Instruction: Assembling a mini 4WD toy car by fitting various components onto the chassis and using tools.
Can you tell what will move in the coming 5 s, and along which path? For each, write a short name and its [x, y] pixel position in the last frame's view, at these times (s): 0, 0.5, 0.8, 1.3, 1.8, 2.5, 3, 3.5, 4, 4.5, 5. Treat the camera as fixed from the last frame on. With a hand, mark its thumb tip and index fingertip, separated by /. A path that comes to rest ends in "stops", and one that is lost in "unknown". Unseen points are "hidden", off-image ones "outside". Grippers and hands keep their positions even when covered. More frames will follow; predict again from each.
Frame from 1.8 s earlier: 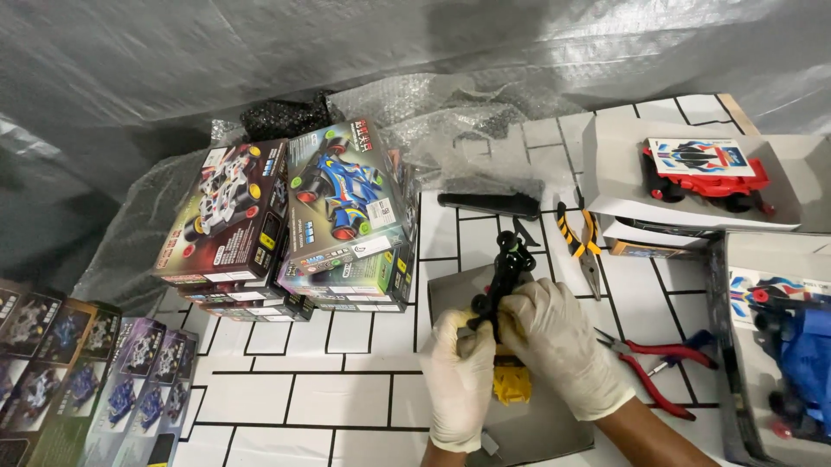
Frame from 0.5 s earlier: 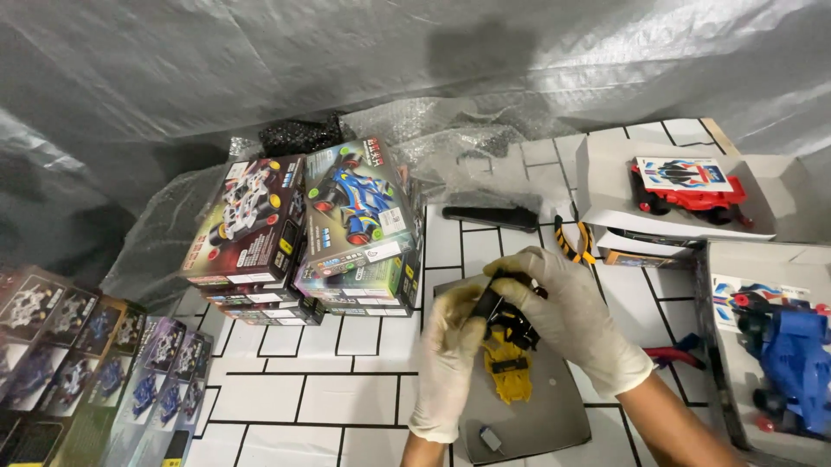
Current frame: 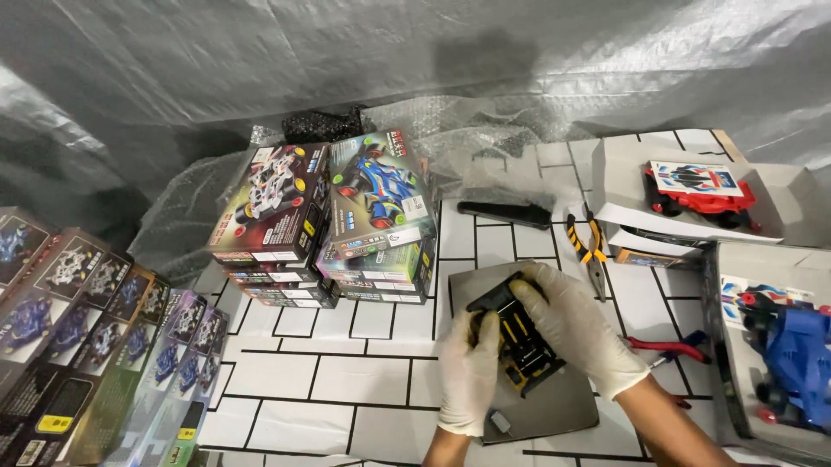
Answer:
black toy car chassis: [517, 335] [497, 336] [518, 335] [524, 332] [528, 345] [515, 344] [516, 349] [511, 344] [505, 323] [510, 327] [507, 330]
left hand: [493, 316]/[496, 315] [476, 314]/[477, 330] [473, 316]/[481, 316] [514, 327]/[497, 307] [509, 328]/[501, 331] [484, 334]/[478, 319] [501, 339]/[485, 346] [497, 318]/[491, 320] [507, 328]/[505, 322] [504, 325]/[502, 333] [499, 326]/[502, 323]
right hand: [516, 286]/[510, 281] [541, 308]/[531, 299] [527, 322]/[527, 305] [526, 313]/[526, 315] [522, 325]/[534, 333] [524, 336]/[523, 318] [513, 320]/[510, 314] [511, 319]/[511, 312] [519, 326]/[523, 314] [524, 331]/[526, 312] [526, 336]/[527, 309]

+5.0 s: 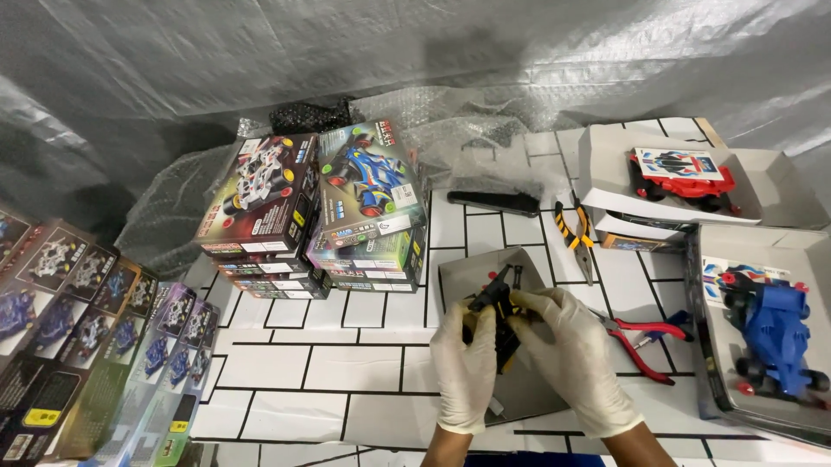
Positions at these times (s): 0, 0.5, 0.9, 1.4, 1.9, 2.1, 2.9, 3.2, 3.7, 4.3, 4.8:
black toy car chassis: [497, 315] [501, 322] [509, 322] [508, 301] [509, 300] [513, 300] [505, 299] [502, 296] [507, 300] [513, 299] [513, 296]
left hand: [490, 311]/[492, 308] [490, 312]/[491, 316] [484, 309]/[487, 300] [502, 320]/[520, 310] [504, 320]/[512, 318] [506, 321]/[509, 325] [495, 317]/[495, 324] [494, 320]/[497, 330] [493, 322]/[497, 326] [498, 318]/[505, 332] [499, 319]/[505, 330]
right hand: [516, 322]/[517, 295] [531, 323]/[524, 304] [527, 327]/[528, 304] [543, 318]/[547, 293] [527, 338]/[523, 304] [526, 341]/[519, 307] [531, 332]/[521, 305] [516, 331]/[504, 303] [521, 326]/[507, 308] stops

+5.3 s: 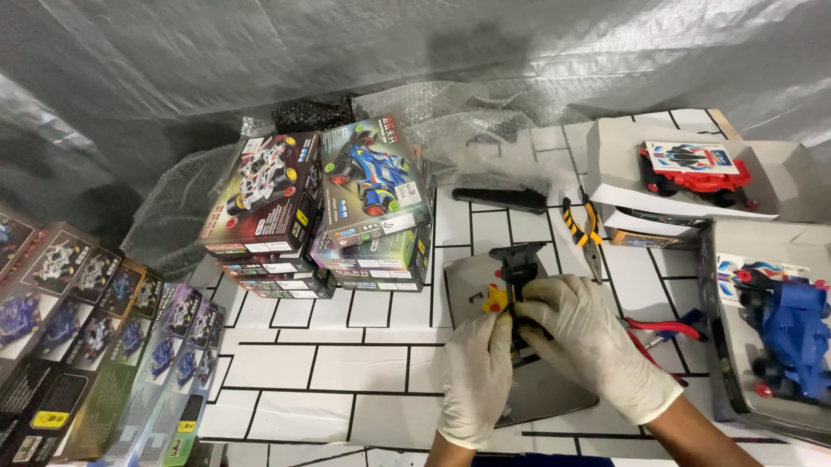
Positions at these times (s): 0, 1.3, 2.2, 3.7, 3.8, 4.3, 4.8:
black toy car chassis: [522, 294] [527, 290] [516, 289] [524, 289] [504, 287] [522, 288] [508, 311]
black wheel on metal axle: hidden hidden hidden [477, 355] [487, 341] [485, 344] [489, 358]
black wheel with tire: hidden hidden hidden hidden hidden [581, 303] [585, 340]
left hand: [506, 315]/[513, 329] [511, 314]/[503, 325] [485, 310]/[489, 307] [500, 332]/[499, 327] [511, 327]/[513, 313] [463, 319]/[500, 334] [454, 341]/[518, 340]
right hand: [523, 327]/[516, 307] [528, 322]/[528, 315] [528, 332]/[529, 314] [592, 282]/[571, 278] [571, 286]/[549, 281] [577, 312]/[565, 291] [576, 356]/[575, 323]

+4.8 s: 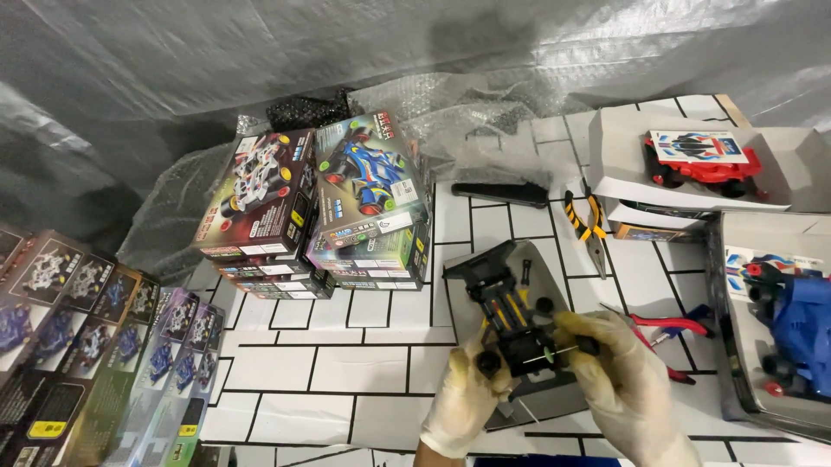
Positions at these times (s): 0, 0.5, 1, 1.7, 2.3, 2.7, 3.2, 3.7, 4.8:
black toy car chassis: [508, 315] [495, 329] [488, 325] [508, 325] [509, 298] [500, 305] [486, 307] stops
black wheel on metal axle: [488, 363] [469, 353] [465, 351] [482, 353] [479, 323] [476, 331] [503, 363] hidden hidden
black wheel with tire: [587, 345] [576, 340] [571, 343] [575, 349] [594, 324] [588, 323] hidden hidden hidden
left hand: [452, 347]/[519, 344] [491, 342]/[496, 359] [485, 340]/[498, 338] [505, 341]/[501, 339] [501, 311]/[493, 314] [495, 316]/[490, 299] [539, 353]/[528, 340] [552, 370]/[513, 350] [565, 429]/[528, 414]
right hand: [578, 362]/[576, 327] [560, 345]/[547, 335] [548, 348]/[547, 344] [539, 364]/[552, 368] [583, 328]/[567, 316] [565, 331]/[557, 316] [550, 341]/[540, 333] [555, 358]/[547, 356] [567, 440]/[555, 419]

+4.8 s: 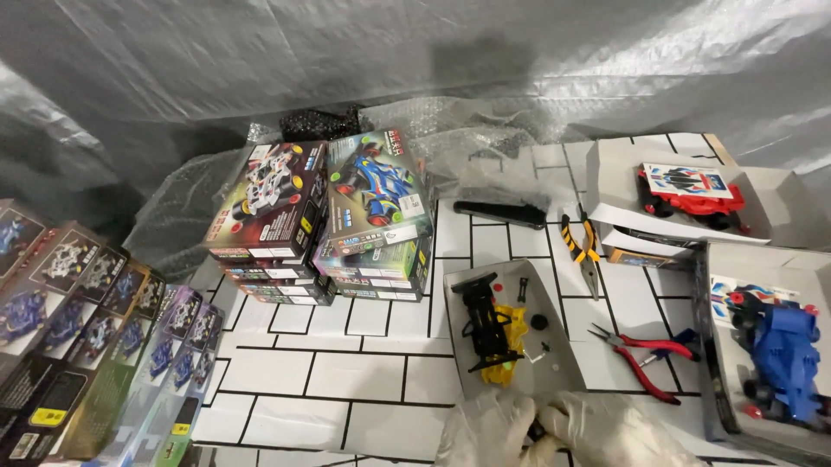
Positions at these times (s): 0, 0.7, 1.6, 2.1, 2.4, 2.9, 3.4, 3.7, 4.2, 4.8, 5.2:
black wheel on metal axle: hidden [467, 413] [481, 398] [485, 394] [488, 400] [482, 405] [494, 405] [493, 403] [461, 407] [461, 412] [491, 400]
black wheel with tire: hidden hidden [512, 373] [517, 371] [518, 375] [514, 384] [525, 394] [525, 380] [536, 414] stops
small black wheel: [539, 322] [539, 322] [539, 322] [539, 322] [539, 322] [539, 322] [539, 322] [539, 322] [539, 322] [534, 326] [520, 380]
left hand: [555, 439]/[519, 424] [499, 415]/[475, 409] [501, 385]/[497, 375] [506, 383]/[506, 375] [507, 386]/[508, 375] [506, 395]/[500, 384] [518, 409]/[515, 397] [518, 400]/[514, 393] [479, 390]/[489, 385] [478, 389]/[498, 396] [523, 386]/[514, 375]
right hand: [556, 450]/[545, 429] [571, 368]/[543, 350] [521, 385]/[518, 362] [522, 379]/[523, 368] [522, 383]/[523, 369] [519, 392]/[523, 379] [541, 407]/[539, 385] [536, 392]/[540, 379] [549, 387]/[543, 370] [536, 341]/[541, 315] [533, 395]/[536, 370]

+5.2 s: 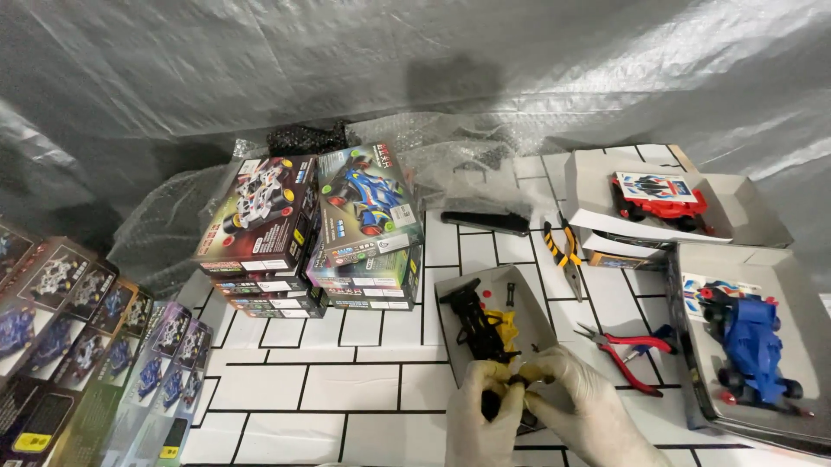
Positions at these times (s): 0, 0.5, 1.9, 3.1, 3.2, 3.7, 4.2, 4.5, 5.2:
black wheel on metal axle: [490, 405] [505, 414] [509, 378] [512, 384] [516, 391] [493, 391] [506, 400] [494, 404] [496, 400]
small black wheel: [517, 383] [542, 400] [544, 364] [540, 367] [540, 366] [549, 361] [537, 365] [528, 368] [530, 374]
left hand: [519, 389]/[510, 379] [530, 411]/[531, 396] [536, 370]/[530, 374] [535, 377]/[531, 380] [538, 383]/[536, 383] [495, 362]/[510, 354] [491, 368]/[519, 354] [514, 382]/[515, 376] [513, 387]/[516, 379]
right hand: [529, 397]/[531, 372] [538, 409]/[543, 396] [545, 376]/[548, 365] [537, 378]/[543, 364] [538, 380]/[545, 369] [566, 377]/[534, 351] [517, 407]/[502, 376] [539, 375]/[527, 353] [528, 388]/[529, 369]

